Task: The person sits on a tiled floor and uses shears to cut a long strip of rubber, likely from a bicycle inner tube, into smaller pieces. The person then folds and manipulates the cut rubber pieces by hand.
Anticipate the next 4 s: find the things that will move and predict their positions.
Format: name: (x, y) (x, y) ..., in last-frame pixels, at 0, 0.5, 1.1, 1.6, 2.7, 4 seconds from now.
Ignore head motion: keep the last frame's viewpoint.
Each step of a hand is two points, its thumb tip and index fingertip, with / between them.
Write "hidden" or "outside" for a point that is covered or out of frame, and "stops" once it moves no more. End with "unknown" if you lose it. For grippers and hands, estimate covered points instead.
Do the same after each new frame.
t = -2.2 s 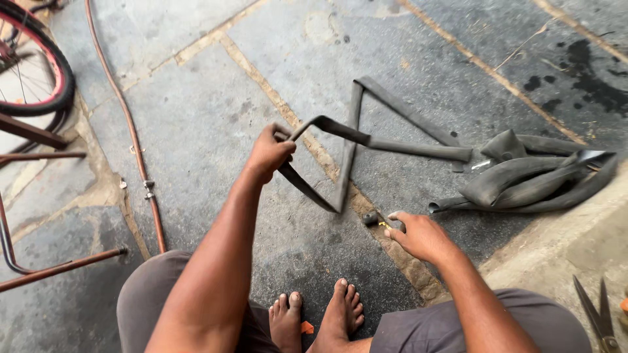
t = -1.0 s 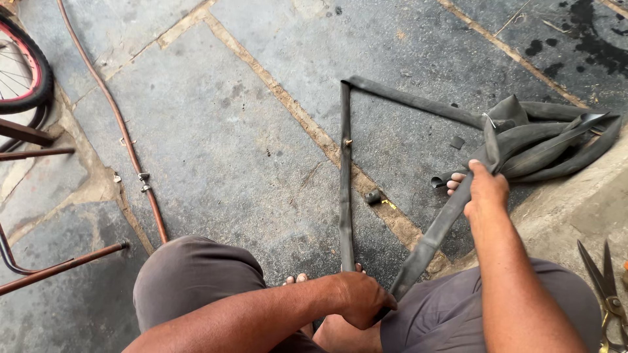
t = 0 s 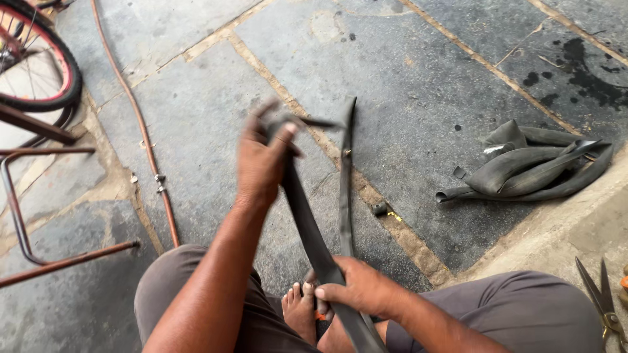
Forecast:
long black bicycle inner tube: (306, 221) (282, 246) (335, 172) (331, 177) (406, 206) (384, 163)
left hand: (293, 129)/(275, 104) (210, 179)/(209, 158) (210, 215)/(198, 205) (239, 225)/(230, 221) (341, 257)/(341, 267) (326, 227)/(337, 242)
right hand: (318, 290)/(309, 281) (370, 299)/(367, 289) (385, 260)/(382, 242) (398, 254)/(407, 239) (500, 176)/(501, 149) (374, 255)/(372, 242)

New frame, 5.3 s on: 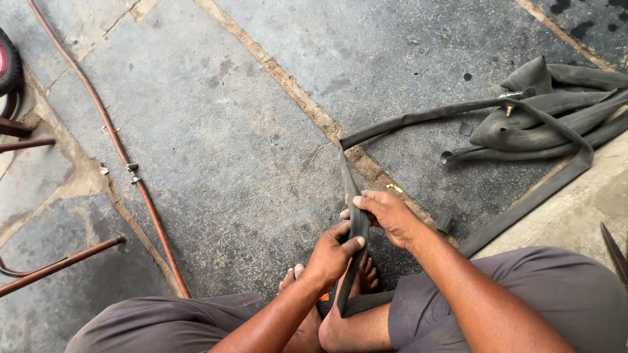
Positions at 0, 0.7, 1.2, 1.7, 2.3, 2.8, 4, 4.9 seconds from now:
long black bicycle inner tube: (378, 129) (376, 131) (374, 132) (369, 135) (370, 136) (384, 126) (381, 128) (401, 181)
left hand: (362, 240)/(365, 229) (358, 226)/(358, 223) (346, 216)/(351, 214) (337, 212)/(347, 211) (339, 210)/(348, 212) (344, 208)/(346, 216) (352, 217)/(353, 222) (369, 284)/(369, 280)
right hand: (358, 198)/(349, 203) (355, 194)/(351, 200) (353, 197)/(352, 205) (353, 209)/(351, 211) (355, 207)/(348, 210) (354, 210)/(353, 214) (356, 198)/(356, 211) (419, 150)/(379, 158)

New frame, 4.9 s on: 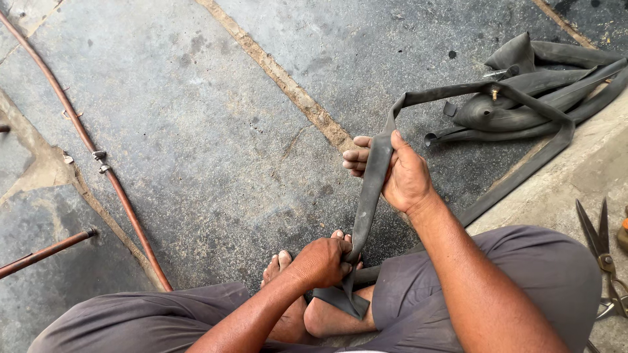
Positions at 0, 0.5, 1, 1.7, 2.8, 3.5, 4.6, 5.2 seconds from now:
long black bicycle inner tube: (378, 162) (373, 157) (369, 149) (349, 101) (353, 100) (353, 100) (358, 85) (335, 220)
left hand: (348, 267)/(347, 263) (348, 279)/(349, 269) (349, 277)/(357, 267) (299, 188)/(307, 189) (300, 184)/(305, 191) (300, 184)/(304, 192) (289, 175)/(292, 182) (323, 181)/(332, 194)
right hand: (398, 130)/(356, 138) (376, 174)/(351, 137) (359, 163)/(355, 143) (341, 190)/(340, 170) (343, 196)/(344, 175) (349, 199)/(351, 173) (512, 76)/(523, 75) (398, 165)/(401, 157)

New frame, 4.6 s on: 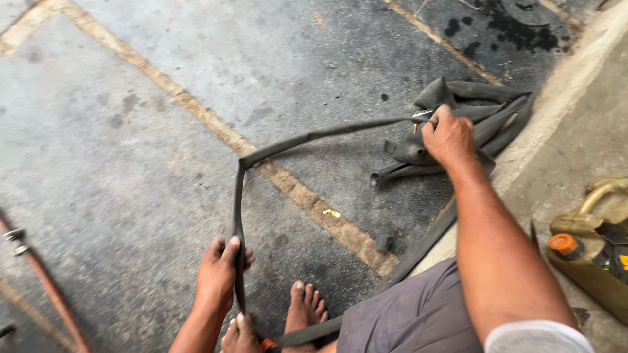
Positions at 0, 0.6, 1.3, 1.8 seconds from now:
long black bicycle inner tube: (294, 142) (283, 286) (257, 209) (259, 218)
left hand: (235, 239)/(240, 245) (269, 244)/(281, 253) (270, 243)/(270, 215) (262, 247)/(259, 207)
right hand: (427, 122)/(436, 121) (333, 229)/(336, 220) (293, 270)/(294, 242) (281, 275)/(292, 237)

